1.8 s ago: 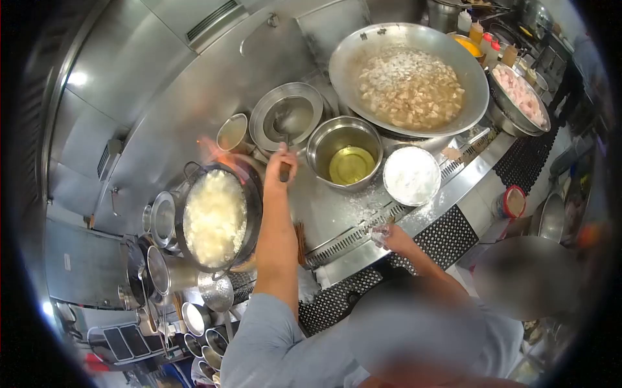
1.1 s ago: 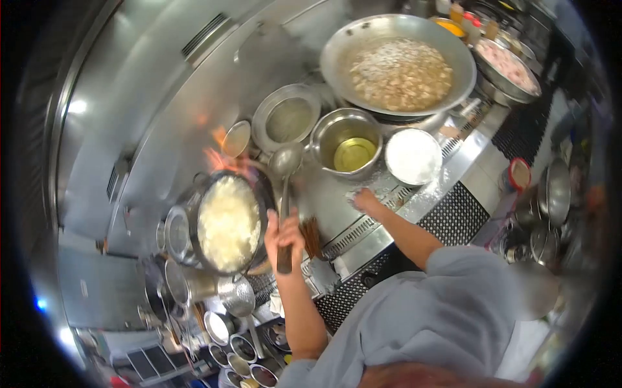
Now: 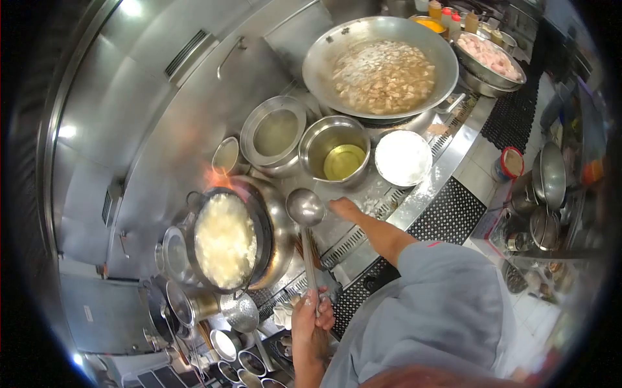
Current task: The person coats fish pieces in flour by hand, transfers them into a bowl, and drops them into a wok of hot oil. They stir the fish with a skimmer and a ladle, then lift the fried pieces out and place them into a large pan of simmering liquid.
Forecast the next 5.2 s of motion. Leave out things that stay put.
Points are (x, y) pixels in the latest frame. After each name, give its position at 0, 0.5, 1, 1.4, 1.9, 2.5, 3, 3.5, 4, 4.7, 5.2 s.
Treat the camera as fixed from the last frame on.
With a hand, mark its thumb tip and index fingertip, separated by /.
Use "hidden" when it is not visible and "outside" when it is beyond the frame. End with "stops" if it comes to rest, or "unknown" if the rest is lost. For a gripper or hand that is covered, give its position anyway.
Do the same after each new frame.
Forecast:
long steel ladle with wooden handle: (308, 252) (271, 158) (277, 155) (285, 216) (320, 258) (310, 210) (288, 173) (273, 147) (279, 178) (395, 269) (492, 231)
left hand: (308, 289)/(325, 289) (285, 161)/(288, 179) (255, 169)/(281, 158) (264, 230)/(292, 219) (307, 278)/(333, 279) (341, 247)/(335, 245) (343, 255)/(346, 260) (347, 260)/(347, 258) (372, 263)/(352, 254) (384, 250)/(358, 244) (441, 204)/(420, 193)
right hand: (335, 209)/(334, 210) (349, 206)/(354, 208) (359, 201)/(359, 203) (342, 198)/(341, 199) (339, 204)/(341, 204) (321, 233)/(320, 228) (298, 201)/(297, 195) (276, 157)/(277, 162) (287, 185)/(296, 184) (410, 289)/(406, 287) (514, 254)/(501, 251)

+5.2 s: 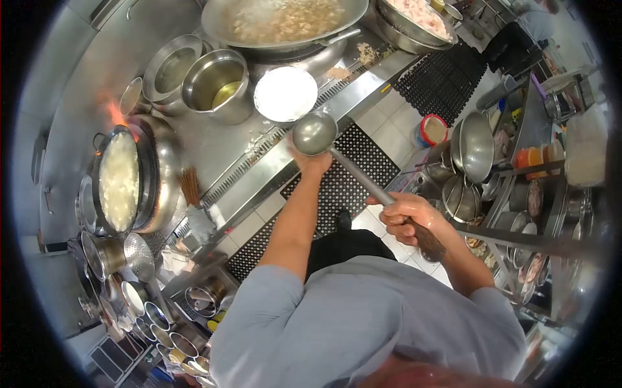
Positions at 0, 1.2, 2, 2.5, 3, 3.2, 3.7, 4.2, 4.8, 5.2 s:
long steel ladle with wooden handle: (358, 175) (388, 127) (398, 149) (397, 116) (403, 108) (402, 115) (326, 183) (183, 218) (183, 185) (164, 169)
perforated steel skimmer: (144, 266) (144, 266) (144, 266) (144, 266) (144, 266) (144, 266) (144, 266) (144, 266) (146, 262) (126, 263)
left hand: (326, 149)/(304, 134) (330, 134)/(316, 118) (333, 134)/(303, 124) (353, 112)/(328, 99) (356, 87)/(356, 83) (358, 91)/(360, 97) (266, 244)/(266, 242) (203, 314)/(208, 313) (156, 295)/(160, 290) (148, 295)/(144, 294)
right hand: (388, 211)/(373, 205) (416, 154)/(403, 152) (422, 188)/(408, 181) (416, 148)/(405, 145) (417, 157)/(411, 144) (407, 163)/(409, 143) (353, 249)/(353, 221) (231, 270)/(235, 268) (222, 235)/(224, 231) (204, 228)/(206, 224)

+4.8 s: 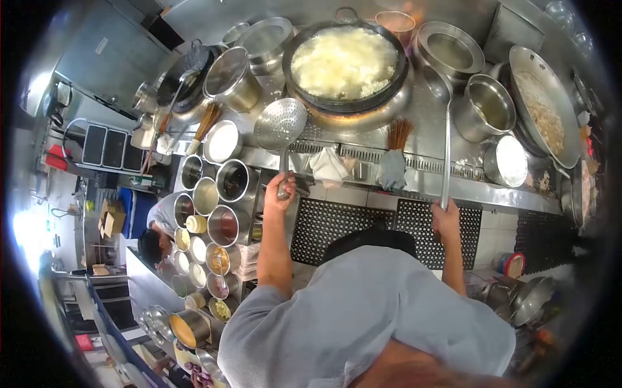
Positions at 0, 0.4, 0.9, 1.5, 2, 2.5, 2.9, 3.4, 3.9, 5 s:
long steel ladle with wooden handle: (447, 145) (452, 121) (380, 91) (361, 89) (355, 81) (339, 86) (351, 103) (371, 124) (365, 120) (320, 72)
perforated steel skimmer: (282, 136) (265, 115) (290, 61) (298, 50) (301, 46) (307, 47) (310, 49) (283, 43) (289, 62) (295, 55)
left hand: (280, 174)/(289, 175) (283, 168)/(272, 161) (282, 99)/(269, 93) (294, 96)/(289, 93) (296, 101)/(289, 94) (288, 111)/(279, 102) (288, 120)/(283, 111) (272, 99)/(265, 93) (282, 104)/(281, 106) (292, 92)/(288, 94)
right hand: (435, 205)/(436, 204) (437, 190)/(439, 188) (379, 124)/(382, 124) (353, 107)/(357, 111) (346, 107)/(349, 113) (337, 124)/(340, 126) (358, 154)/(364, 150) (389, 188)/(398, 173) (379, 175)/(385, 164) (320, 114)/(326, 115)

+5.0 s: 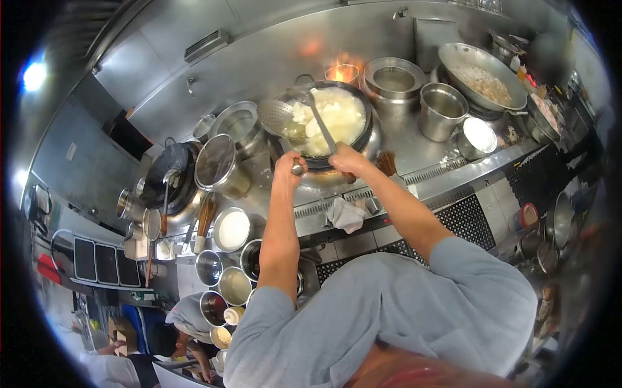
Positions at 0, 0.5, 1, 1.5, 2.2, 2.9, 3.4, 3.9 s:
long steel ladle with wooden handle: (323, 126) (324, 125) (322, 127) (322, 130) (349, 119) (340, 122) (343, 138) (362, 142)
perforated steel skimmer: (280, 126) (274, 126) (289, 123) (305, 120) (298, 117) (297, 119) (297, 114) (298, 122)
left hand: (299, 153)/(297, 155) (290, 154)/(287, 157) (297, 158)/(296, 161) (304, 157)/(308, 157) (304, 153)/(305, 154) (305, 164)/(309, 162) (309, 157)/(308, 158) (304, 176)/(302, 172)
right hand: (335, 160)/(338, 160) (347, 169)/(348, 162) (347, 167)/(346, 155) (346, 176)/(347, 169) (371, 181)/(370, 169) (369, 177)/(368, 166) (374, 190)/(375, 183) (408, 183)/(405, 169)

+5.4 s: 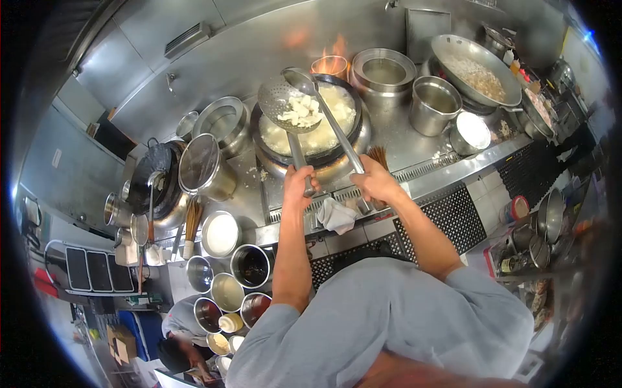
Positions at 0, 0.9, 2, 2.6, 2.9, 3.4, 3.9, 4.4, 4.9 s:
long steel ladle with wooden handle: (337, 131) (391, 120) (351, 126) (321, 119) (314, 125) (331, 131) (351, 116) (338, 129) (356, 127)
perforated steel skimmer: (290, 115) (257, 97) (269, 114) (263, 118) (276, 118) (276, 115) (269, 115) (286, 115) (278, 120)
left hand: (311, 169)/(308, 168) (269, 144)/(258, 141) (275, 161)/(271, 160) (283, 157)/(282, 159) (297, 161)/(297, 163) (295, 159)/(296, 159) (283, 162)/(287, 160) (294, 166)/(298, 163) (287, 167)/(291, 165)
right hand: (356, 180)/(355, 171) (430, 150)/(423, 133) (378, 153)/(375, 143) (343, 160)/(343, 152) (334, 167)/(332, 155) (351, 189)/(345, 177) (405, 164)/(395, 139) (377, 171)/(370, 156) (409, 170)/(400, 147)

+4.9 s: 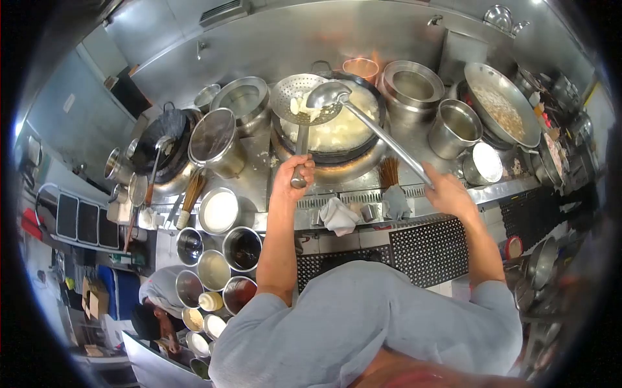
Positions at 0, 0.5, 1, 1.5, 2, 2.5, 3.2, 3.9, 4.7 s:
long steel ladle with wooden handle: (381, 134) (372, 136) (363, 138) (385, 146) (374, 142) (358, 139) (377, 137) (357, 134) (369, 135)
perforated steel skimmer: (305, 110) (316, 113) (326, 115) (308, 120) (321, 120) (313, 106) (289, 104) (295, 114) (310, 104)
left hand: (304, 158)/(308, 157) (310, 162)/(317, 160) (317, 167)/(324, 165) (310, 161)/(309, 164) (315, 167)/(320, 166) (320, 163)/(314, 160) (296, 146)/(287, 143) (301, 154)/(298, 155) (306, 163)/(298, 156)
right hand: (423, 187)/(418, 163) (406, 188)/(403, 168) (388, 188)/(385, 172) (418, 197)/(415, 171) (401, 195)/(397, 173) (378, 190)/(376, 179) (374, 167)/(374, 170) (355, 148)/(364, 150) (372, 173)/(371, 168)

